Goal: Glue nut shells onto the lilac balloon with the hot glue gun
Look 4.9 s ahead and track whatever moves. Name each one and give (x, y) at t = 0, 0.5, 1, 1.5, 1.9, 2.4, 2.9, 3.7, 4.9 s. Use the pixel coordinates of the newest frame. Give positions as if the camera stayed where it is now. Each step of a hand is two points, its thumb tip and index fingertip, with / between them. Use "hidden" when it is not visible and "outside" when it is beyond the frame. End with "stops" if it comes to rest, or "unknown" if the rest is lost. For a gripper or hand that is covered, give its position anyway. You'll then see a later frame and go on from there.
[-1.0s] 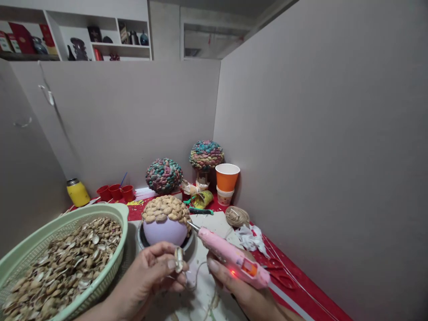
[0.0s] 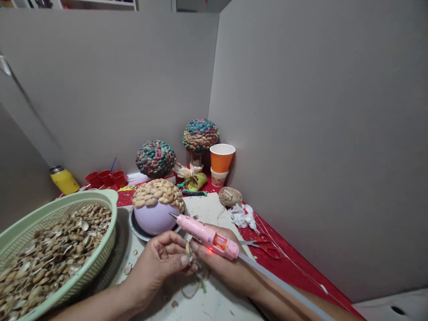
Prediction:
pink hot glue gun: (209, 238) (207, 248) (211, 245) (219, 246) (220, 250) stops
nut shell: (189, 252) (186, 255) (178, 239) (171, 234) (168, 232) (171, 232) (172, 233) (172, 235) (169, 230)
left hand: (192, 259)/(185, 250) (188, 262)/(183, 253) (179, 242)/(176, 233) (172, 237)/(169, 228) (170, 235)/(165, 225) (172, 236)/(165, 226) (172, 237)/(165, 228) (173, 239)/(164, 229) (169, 234)/(159, 221)
right hand: (190, 245)/(200, 251) (194, 255)/(204, 260) (195, 250)/(208, 257) (201, 254)/(221, 263) (201, 259)/(223, 264) (201, 263)/(222, 264) (200, 263)/(221, 269) (201, 258)/(221, 266) (199, 258)/(222, 262)

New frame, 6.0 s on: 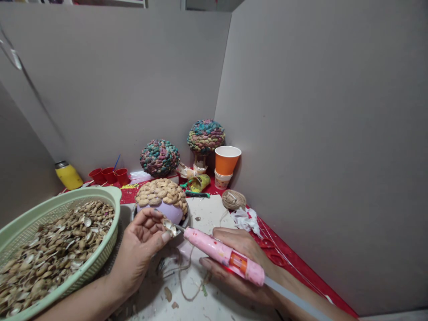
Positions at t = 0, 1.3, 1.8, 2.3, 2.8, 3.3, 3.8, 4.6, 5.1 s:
left hand: (170, 231)/(160, 218) (168, 228)/(157, 217) (166, 228)/(156, 216) (166, 226)/(155, 215) (167, 225)/(156, 213) (165, 224)/(156, 214) (169, 229)/(159, 221) (177, 237)/(166, 230) (174, 235)/(164, 227)

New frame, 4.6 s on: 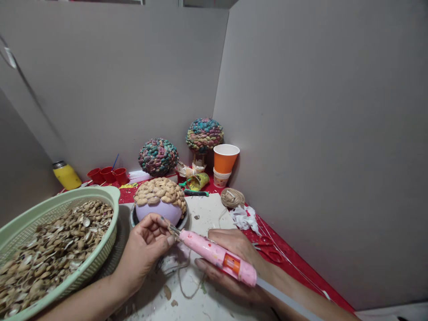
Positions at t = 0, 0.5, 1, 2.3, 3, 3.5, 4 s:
pink hot glue gun: (217, 257) (217, 258) (217, 258) (217, 259) (216, 259) (220, 251) (216, 221)
nut shell: (173, 232) (171, 229) (169, 226) (166, 224) (164, 222) (164, 226) (176, 248)
left hand: (175, 237)/(164, 229) (172, 234)/(162, 226) (171, 232)/(160, 224) (166, 228)/(157, 221) (164, 224)/(154, 220) (164, 228)/(154, 222) (175, 253)/(167, 247)
right hand: (198, 258)/(217, 266) (199, 259)/(219, 267) (200, 261)/(218, 267) (199, 260)/(218, 268) (200, 259)/(215, 266) (201, 250)/(218, 258) (220, 226)/(224, 226)

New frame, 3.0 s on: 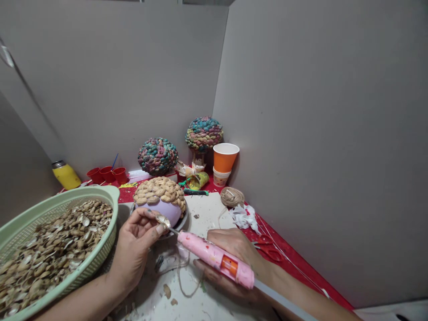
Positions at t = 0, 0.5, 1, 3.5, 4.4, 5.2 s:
pink hot glue gun: (215, 259) (219, 250) (217, 219) (216, 212) stops
nut shell: (163, 221) (163, 225) (176, 247) hidden (111, 227) hidden
lilac balloon partly covered in shells: (159, 201) (159, 201) (159, 201) (160, 209) (160, 209) (165, 210)
left hand: (163, 224)/(153, 219) (163, 227)/(153, 222) (175, 253)/(167, 247) (191, 304)/(183, 307) (113, 239)/(104, 243) (153, 200)/(155, 207)
right hand: (199, 259)/(214, 265) (200, 249)/(218, 257) (219, 225)/(224, 225) (157, 191)/(157, 182) (169, 202)/(169, 178) (174, 199)/(170, 184)

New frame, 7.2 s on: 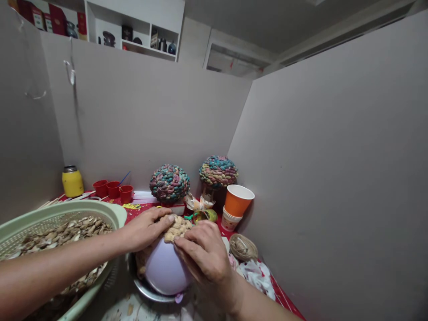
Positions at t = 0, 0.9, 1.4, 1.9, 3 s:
left hand: (175, 217)/(176, 213) (174, 218)/(175, 213) (176, 218)/(175, 214) (176, 219)/(175, 214) (175, 241)/(176, 213)
right hand: (183, 244)/(175, 242) (181, 245)/(172, 244) (196, 259)/(187, 258) (187, 254)/(180, 255) (178, 243)/(180, 216)

